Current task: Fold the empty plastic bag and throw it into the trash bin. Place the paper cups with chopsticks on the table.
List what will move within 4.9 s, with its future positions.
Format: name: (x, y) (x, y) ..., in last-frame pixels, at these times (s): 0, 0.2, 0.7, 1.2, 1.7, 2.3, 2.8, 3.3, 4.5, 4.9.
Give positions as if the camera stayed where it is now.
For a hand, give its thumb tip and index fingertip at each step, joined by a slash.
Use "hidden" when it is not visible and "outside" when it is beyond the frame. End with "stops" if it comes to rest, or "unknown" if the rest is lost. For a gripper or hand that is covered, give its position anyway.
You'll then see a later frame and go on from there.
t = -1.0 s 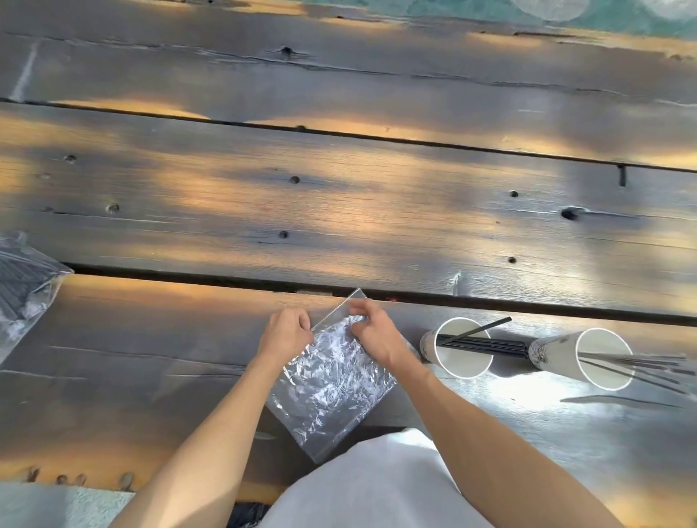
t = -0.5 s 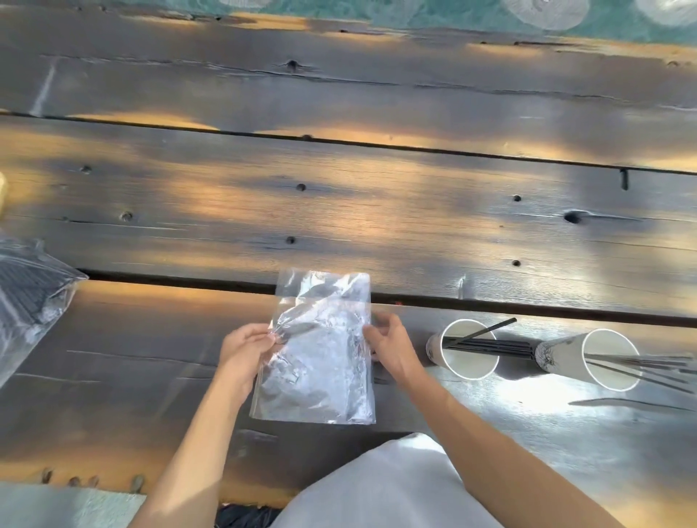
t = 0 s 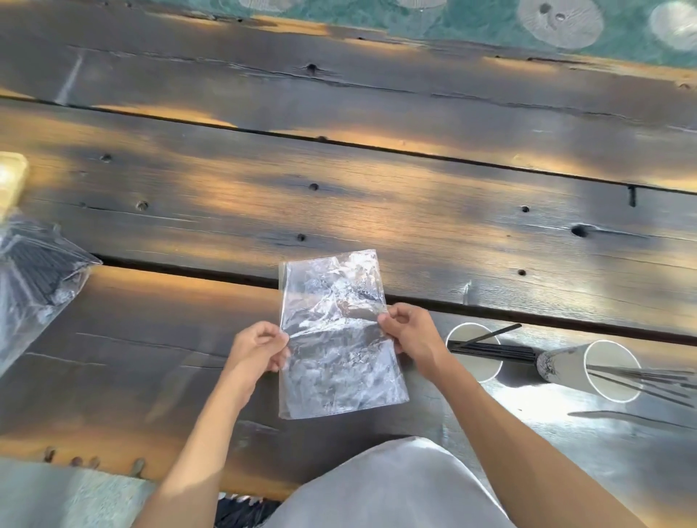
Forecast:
clear empty plastic bag: (335, 334) (337, 328) (340, 356) (342, 367) (298, 470) outside outside (248, 507) hidden hidden
left hand: (286, 339)/(285, 344) (286, 336)/(284, 334) (281, 333)/(288, 333) (298, 372)/(301, 363) (264, 524)/(266, 518) outside outside outside unknown
right hand: (379, 317)/(383, 325) (384, 321)/(383, 319) (386, 312)/(385, 313) (380, 349)/(375, 349) (361, 446)/(370, 448) outside (278, 512)/(275, 513) (282, 485)/(281, 492) outside/(344, 430) outside

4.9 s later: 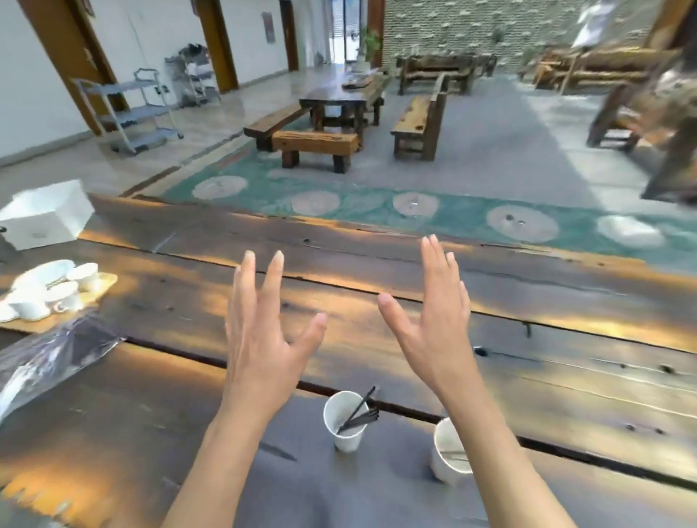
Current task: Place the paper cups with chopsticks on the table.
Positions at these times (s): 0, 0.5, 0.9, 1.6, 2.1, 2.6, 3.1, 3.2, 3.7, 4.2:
paper cup with black sticks: (346, 420) (346, 420) (346, 420) (346, 416) (350, 410) (374, 327) (388, 268) stops
paper cup with wrapped sticks: (451, 451) (451, 451) (451, 451) (451, 451) (457, 443) (460, 342) (460, 278) (459, 276) (464, 279) (464, 276)
left hand: (321, 313)/(278, 251) (400, 315)/(368, 254) (363, 388)/(333, 339) (368, 439)/(331, 397) (373, 430)/(346, 396) (394, 341)/(367, 318) (402, 278)/(382, 262) (403, 273)/(384, 258) stops
right hand: (383, 294)/(425, 238) (480, 313)/(534, 272) (449, 419)/(462, 386) (443, 479)/(472, 456) (435, 458)/(460, 430) (441, 355)/(454, 333) (446, 285)/(462, 273) (445, 281)/(463, 271) (450, 282)/(472, 273) (448, 285)/(468, 275)

